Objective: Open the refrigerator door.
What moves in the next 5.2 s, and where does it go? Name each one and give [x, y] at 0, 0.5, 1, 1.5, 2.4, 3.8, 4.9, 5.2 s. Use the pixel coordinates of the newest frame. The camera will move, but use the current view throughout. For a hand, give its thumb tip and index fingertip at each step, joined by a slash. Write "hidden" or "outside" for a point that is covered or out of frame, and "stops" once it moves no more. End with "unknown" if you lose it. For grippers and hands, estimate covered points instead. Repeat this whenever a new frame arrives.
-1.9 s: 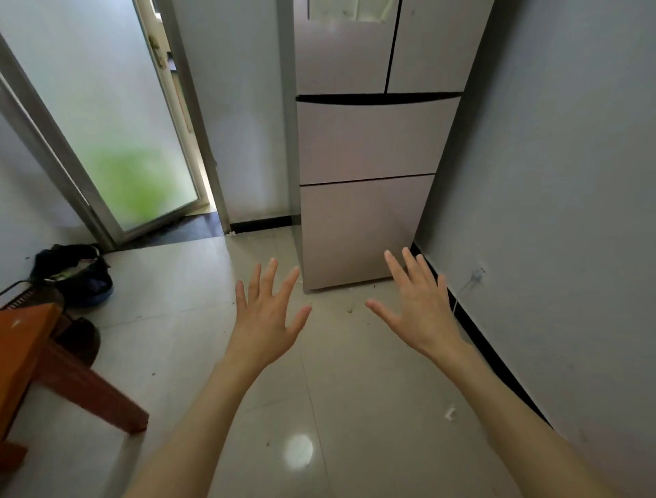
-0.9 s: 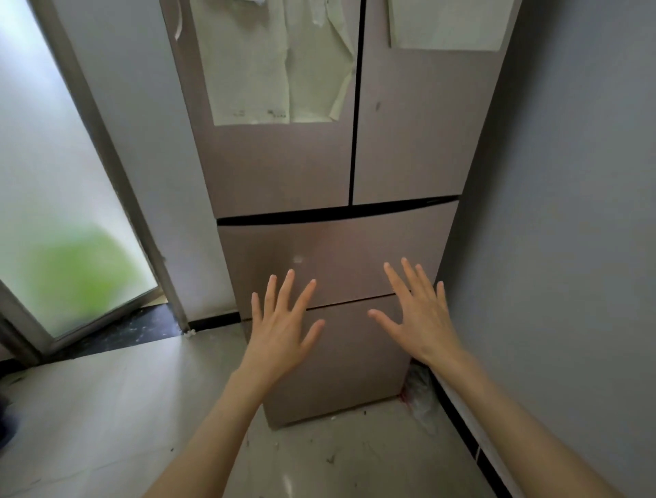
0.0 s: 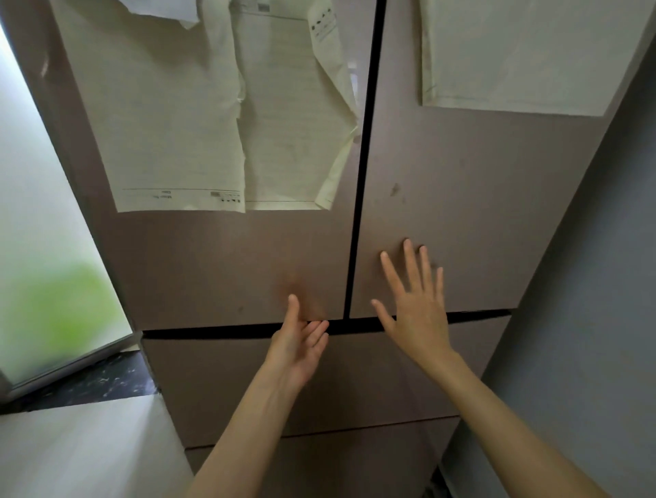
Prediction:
left upper refrigerator door: [210, 164] [210, 165] [214, 166] [213, 178] [179, 215] outside outside outside
right upper refrigerator door: [482, 159] [482, 159] [482, 159] [482, 159] [482, 159] [482, 159] [482, 159] [488, 121]
left hand: [298, 296]/[307, 323] [299, 298]/[308, 309] [309, 305]/[313, 318] [289, 344]/[296, 355] outside/[127, 435] outside [356, 297]/[336, 242] [386, 264]/[355, 214]
right hand: [376, 302]/[388, 253] [374, 303]/[389, 254] [374, 303]/[387, 256] [380, 314]/[387, 261] [249, 399]/[301, 332] outside [398, 289]/[408, 236] [407, 267]/[431, 212]

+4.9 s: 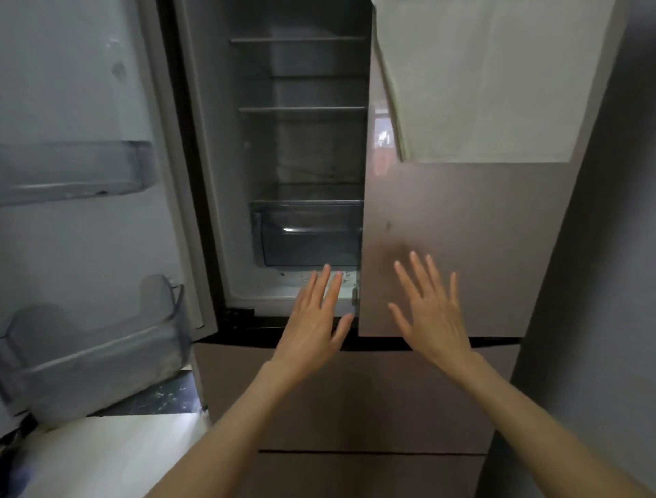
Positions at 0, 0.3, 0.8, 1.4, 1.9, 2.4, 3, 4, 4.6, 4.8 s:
right upper refrigerator door: [472, 169] [473, 167] [467, 172] [486, 209] [621, 216] outside [648, 166] [540, 263] stops
clear plastic refrigerator drawer: [310, 234] [310, 234] [310, 234] [310, 234] [310, 234] [310, 234] [310, 234] [310, 234] [347, 235] [349, 237]
left hand: [351, 310]/[335, 266] [383, 286]/[357, 245] [374, 293]/[364, 246] [406, 364]/[432, 312] [569, 412]/[553, 346] outside outside [358, 276]/[356, 242] [320, 229]/[327, 202] [322, 228]/[327, 206]
right hand: [391, 308]/[399, 263] [401, 289]/[417, 243] [399, 306]/[422, 262] [459, 372]/[508, 321] outside outside outside [407, 274]/[413, 238] [384, 226]/[389, 204] [386, 230]/[392, 212]

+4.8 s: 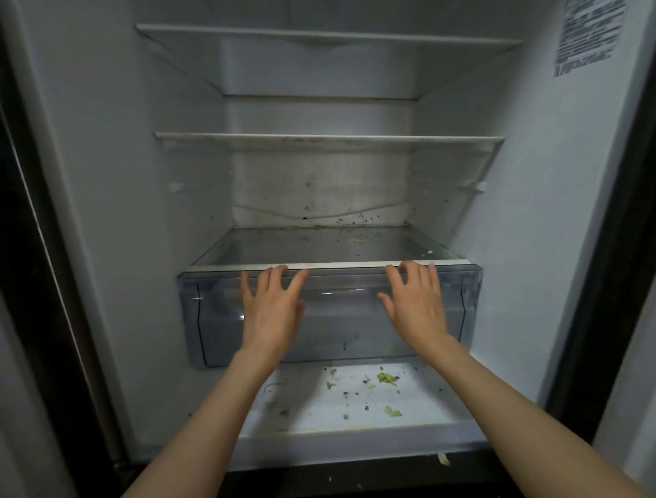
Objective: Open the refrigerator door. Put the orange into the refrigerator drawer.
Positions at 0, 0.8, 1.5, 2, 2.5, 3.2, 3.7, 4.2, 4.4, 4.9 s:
clear plastic refrigerator drawer: [333, 316] [340, 353] [355, 363] [355, 363] [355, 363] hidden hidden hidden hidden hidden
left hand: [294, 308]/[300, 274] [288, 323]/[292, 301] [296, 354]/[297, 301] outside unknown
right hand: [386, 305]/[393, 279] [413, 315]/[415, 295] [419, 359]/[421, 311] outside unknown

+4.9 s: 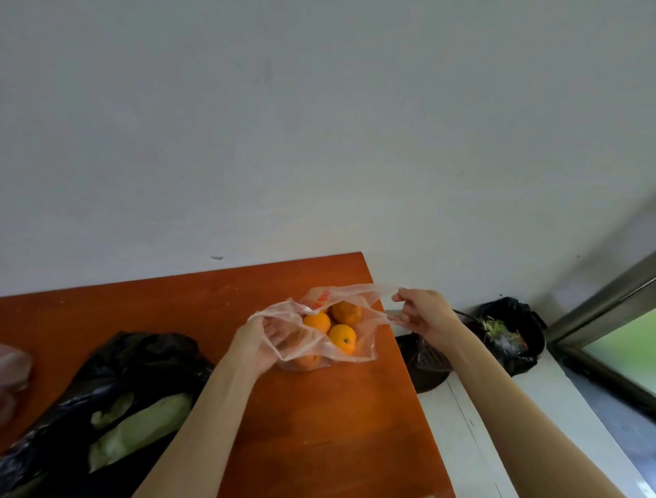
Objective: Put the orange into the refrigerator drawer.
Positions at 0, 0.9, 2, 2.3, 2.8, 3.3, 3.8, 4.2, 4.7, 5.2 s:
clear plastic bag with red print: [323, 329] [333, 386] [351, 401] [352, 412] [353, 409] [355, 411] [348, 407] [343, 413] stops
smooth deep-colored orange: [317, 323] [345, 384] [345, 401] [346, 413] [347, 406] [347, 408] [347, 408] [351, 412] [349, 397] outside
smooth yellowish orange: [341, 339] [367, 411] [366, 431] [374, 441] [374, 438] [373, 440] [368, 440] [365, 445] [410, 424] outside
small orange: hidden hidden [369, 367] [372, 376] [365, 377] stops
dark mottled orange: [346, 311] [387, 374] [394, 399] [398, 413] [394, 406] stops
left hand: [290, 316]/[290, 308] [267, 374]/[270, 373] [292, 416]/[292, 403] [302, 385]/[299, 395] [305, 370]/[313, 362] [309, 377]/[286, 339] [342, 403]/[356, 362] [339, 416]/[358, 382] [357, 419]/[347, 362] outside
right hand: [398, 295]/[394, 301] [399, 355]/[406, 350] [416, 389]/[406, 382] [408, 386]/[412, 405] [413, 386]/[404, 392] [437, 373]/[435, 392] [359, 449]/[367, 406] [362, 452]/[364, 412] [388, 440]/[413, 382] outside

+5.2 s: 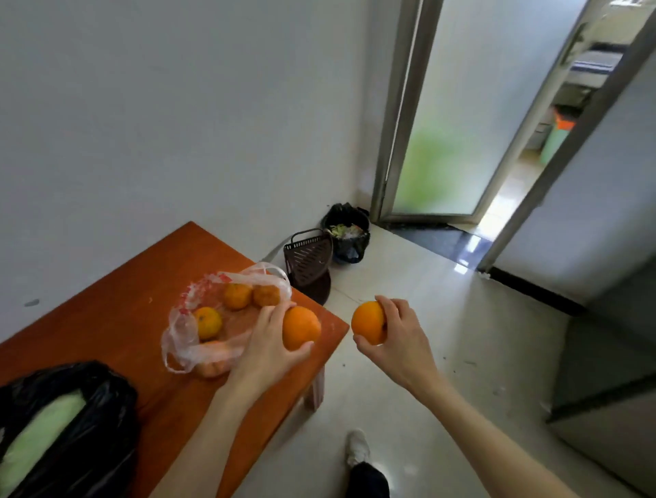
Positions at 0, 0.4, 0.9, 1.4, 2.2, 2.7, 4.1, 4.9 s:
smooth deep-colored orange: [301, 328] [478, 418] outside outside hidden outside hidden hidden
smooth yellowish orange: [369, 321] [585, 455] outside hidden hidden outside hidden hidden
left hand: [315, 338]/[295, 295] [485, 437]/[465, 372] outside outside unknown
right hand: [351, 334]/[376, 290] [548, 456]/[590, 410] outside unknown

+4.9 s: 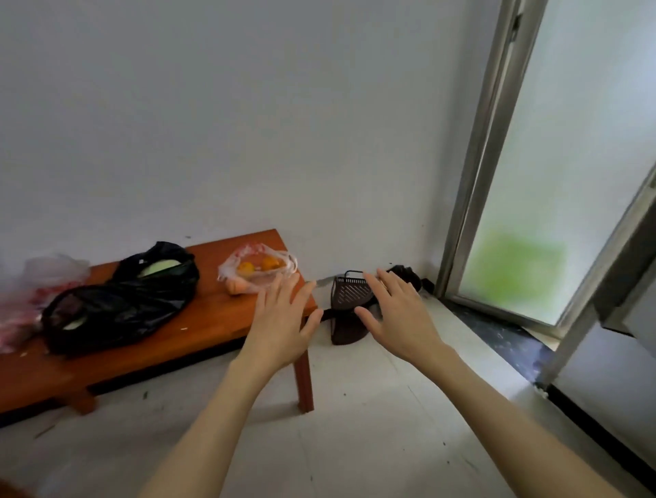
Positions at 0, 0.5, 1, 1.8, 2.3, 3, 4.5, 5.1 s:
small orange: [269, 264] [269, 264] [269, 264] [272, 263] [272, 269] [272, 271] [323, 322] outside
dark mottled orange: [279, 266] [279, 266] [279, 266] [280, 267] [282, 271] [282, 269] [350, 362] outside
left hand: [320, 306]/[312, 272] [256, 279]/[251, 265] [241, 253]/[245, 245] [267, 260]/[277, 249] [272, 270]/[274, 257] [269, 271]/[276, 258] [312, 334]/[336, 301] outside
right hand: [355, 305]/[365, 268] [288, 268]/[293, 250] [266, 249]/[269, 243] [279, 269]/[284, 257] [281, 274]/[287, 259] [279, 275]/[279, 257] [326, 348]/[368, 344] outside

